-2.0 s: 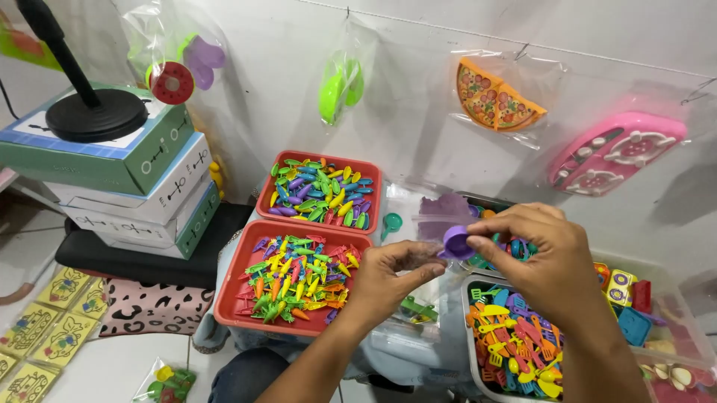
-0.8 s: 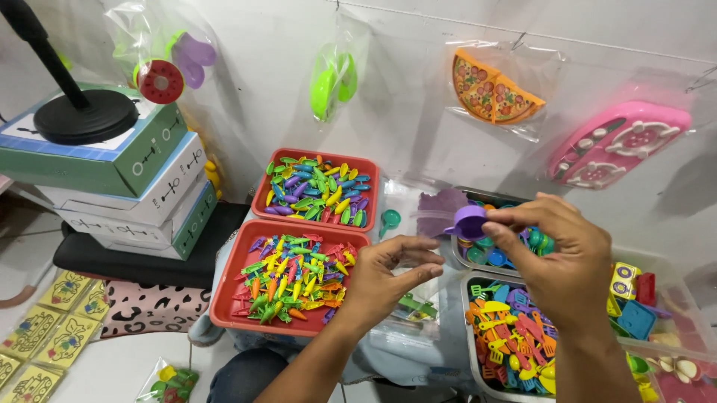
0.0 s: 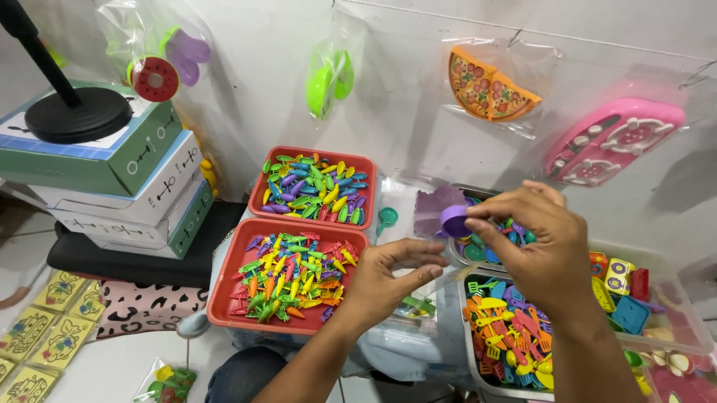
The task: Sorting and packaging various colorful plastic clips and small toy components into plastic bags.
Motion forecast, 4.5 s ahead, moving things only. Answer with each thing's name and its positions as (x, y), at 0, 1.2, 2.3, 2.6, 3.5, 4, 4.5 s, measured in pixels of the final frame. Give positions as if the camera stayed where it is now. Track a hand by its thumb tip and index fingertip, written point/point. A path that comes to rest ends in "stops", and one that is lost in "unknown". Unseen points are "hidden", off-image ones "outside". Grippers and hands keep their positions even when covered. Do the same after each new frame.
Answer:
purple toy cup: (455, 221) (449, 240) (435, 267) (440, 276) (469, 265) (466, 275) (448, 264)
clear plastic bag of small toys: (417, 291) (421, 294) (427, 287) (443, 296) (457, 283) (463, 305) (451, 299)
left hand: (439, 275)/(442, 249) (443, 292)/(445, 256) (447, 298)/(442, 224) (448, 296)/(455, 285) (457, 312)/(457, 293) (462, 306)/(476, 303) (454, 308)/(461, 291)
right hand: (471, 227)/(473, 217) (460, 240)/(460, 227) (466, 262)/(466, 255) (480, 289)/(469, 214) (490, 259)/(493, 251) (492, 252)/(487, 240) (471, 266)/(467, 247)

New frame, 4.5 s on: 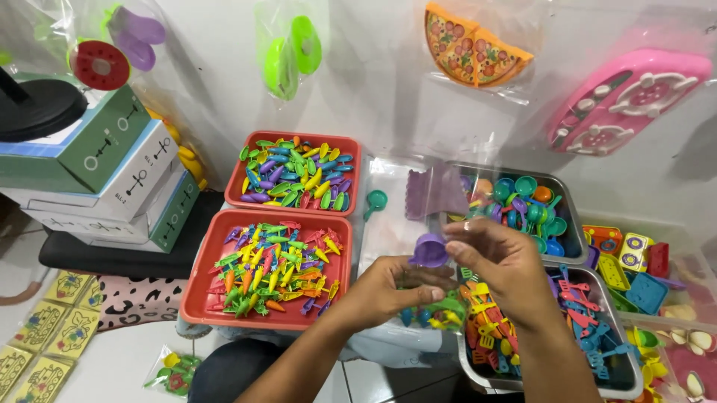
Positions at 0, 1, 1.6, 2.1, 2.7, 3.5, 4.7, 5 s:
purple toy cup: (430, 251) (375, 226) (355, 218) (376, 232) (383, 236) (411, 277) (408, 246) (399, 245)
clear plastic bag of small toys: (432, 289) (384, 236) (368, 237) (384, 246) (392, 250) (422, 282) (420, 271) (418, 266)
teal toy pan: (376, 200) (376, 200) (376, 200) (377, 193) (476, 187) (524, 237) (442, 260) (434, 261)
left hand: (436, 299)/(445, 279) (399, 248)/(395, 230) (372, 240)/(372, 234) (387, 257)/(386, 245) (395, 259)/(397, 247) (413, 299)/(416, 292) (417, 269)/(420, 260) (413, 252)/(423, 232)
right hand: (454, 253)/(450, 231) (478, 215)/(463, 194) (376, 221)/(368, 212) (367, 221)/(371, 217) (497, 189)/(501, 174) (545, 242)/(566, 228) (448, 254)/(443, 216) (435, 254)/(434, 237)

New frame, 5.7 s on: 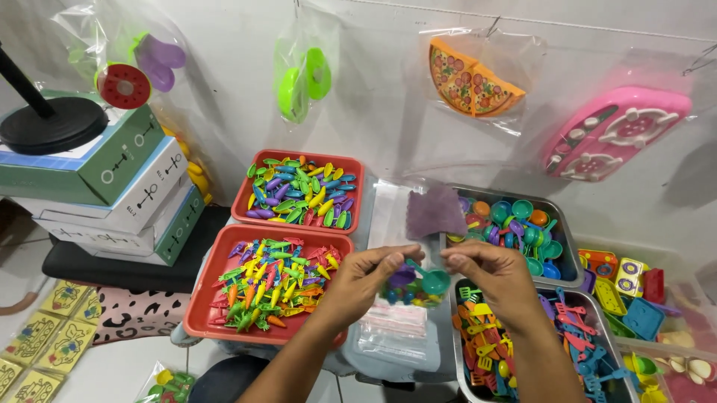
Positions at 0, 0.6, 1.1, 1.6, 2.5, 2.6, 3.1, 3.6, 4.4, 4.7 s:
purple toy cup: (401, 275) (397, 270) (406, 269) (404, 262) (426, 278) (422, 274) (382, 237) (400, 247) (386, 271) (376, 309)
clear plastic bag of small toys: (416, 283) (412, 272) (423, 269) (423, 266) (447, 291) (443, 289) (404, 248) (419, 255) (409, 281) (403, 311)
teal toy pan: (435, 282) (432, 276) (441, 275) (437, 269) (462, 288) (457, 286) (415, 236) (434, 248) (414, 262) (398, 296)
left hand: (402, 258)/(417, 251) (393, 248)/(364, 204) (398, 261)/(393, 228) (402, 256)/(405, 246) (427, 325)/(426, 244) (437, 317)/(436, 283) (409, 273)/(406, 255) (423, 286)/(416, 260) (371, 235)/(376, 230) (403, 270)/(398, 246)
right hand: (453, 261)/(445, 254) (451, 257)/(469, 225) (455, 259)/(454, 238) (450, 263)/(448, 251) (489, 263)/(501, 238) (487, 261)/(499, 229) (465, 269)/(444, 238) (428, 298)/(426, 248) (433, 312)/(422, 276) (429, 336)/(428, 319)

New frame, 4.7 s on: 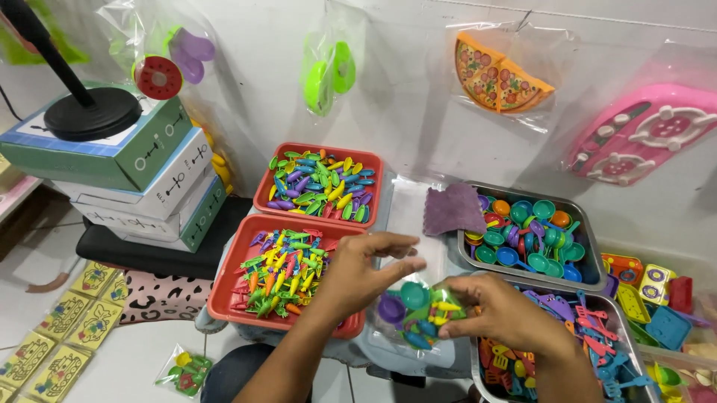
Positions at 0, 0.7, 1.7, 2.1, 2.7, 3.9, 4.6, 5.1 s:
purple toy cup: (391, 308) (407, 241) outside outside (167, 392) hidden hidden hidden
clear plastic bag of small toys: (418, 310) (431, 250) outside (179, 402) (177, 385) hidden hidden hidden
teal toy pan: (413, 296) (441, 234) (107, 392) (177, 392) (175, 375) hidden hidden hidden
left hand: (422, 268)/(416, 244) (437, 270)/(431, 256) outside outside (178, 397)/outside (373, 300)/(354, 260) (286, 324)/(280, 276) (374, 293)/(366, 244)
right hand: (444, 337)/(443, 320) (450, 284)/(446, 248) outside outside unknown

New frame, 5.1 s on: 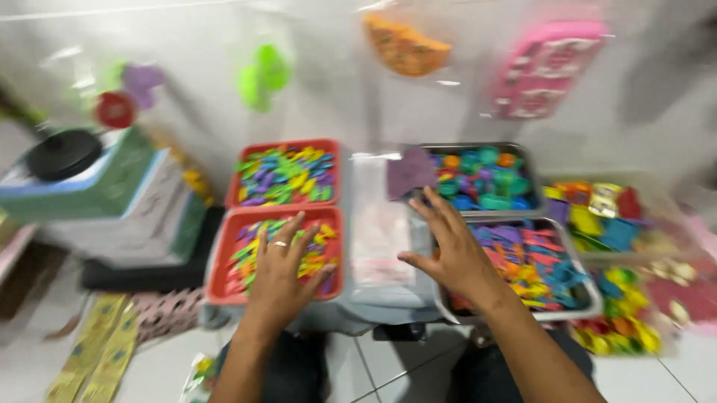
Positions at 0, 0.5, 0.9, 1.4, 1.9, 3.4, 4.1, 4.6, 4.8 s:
yellow toy stove with blue burners: (584, 221) (584, 221) (558, 224) (594, 194) (355, 194) hidden (391, 253) (388, 242) (385, 242)
purple cleaning cloth: (411, 172) (411, 172) (411, 172) (411, 172) (399, 185) (405, 216) (409, 217) (413, 211) (414, 219)
left hand: (334, 270)/(318, 228) (437, 250)/(415, 222) (428, 264)/(404, 234) (436, 268)/(413, 211) (344, 187)/(347, 185) (387, 221)/(391, 195) (379, 209)/(403, 229) (380, 208)/(400, 228) (376, 205)/(405, 210)
right hand: (403, 260)/(414, 205) (599, 232)/(606, 225) (554, 245)/(559, 229) (592, 204)/(596, 196) (429, 178)/(415, 162) (401, 240)/(400, 231) (410, 239)/(406, 222) (413, 230)/(409, 218) (414, 241)/(409, 232)

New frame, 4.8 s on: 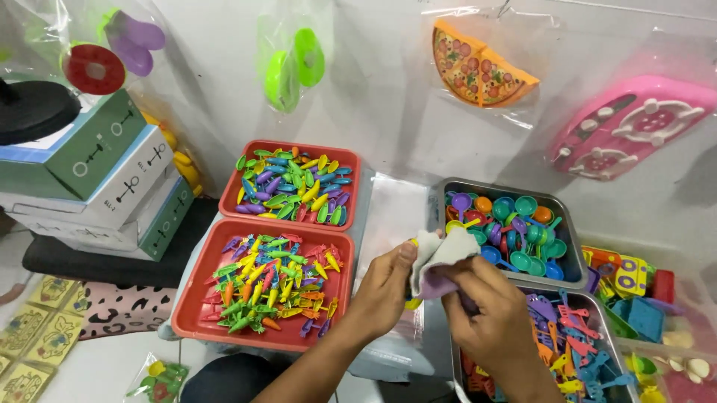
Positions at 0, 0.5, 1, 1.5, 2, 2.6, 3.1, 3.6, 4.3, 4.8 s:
yellow toy stove with blue burners: (412, 293) (422, 285) (398, 238) (402, 237) (413, 275) (384, 228) (400, 230) (399, 232) (380, 232) (368, 232)
purple cleaning cloth: (441, 262) (454, 250) (420, 263) (401, 280) (455, 245) (386, 274) (396, 276) (406, 285) (411, 269) (375, 293)
left hand: (409, 247)/(439, 254) (415, 249)/(444, 267) (370, 226)/(401, 241) (368, 230)/(419, 217) (397, 247)/(431, 231) (361, 228)/(390, 204) (371, 228)/(405, 212) (388, 239)/(413, 215) (384, 233)/(420, 222) (331, 217)/(368, 198)
right hand: (445, 296)/(441, 284) (453, 285)/(457, 264) (424, 295)/(416, 268) (400, 315)/(395, 297) (449, 281)/(447, 261) (398, 315)/(384, 281) (401, 318)/(391, 278) (416, 313)/(397, 272) (424, 299)/(413, 257) (400, 326)/(380, 287)

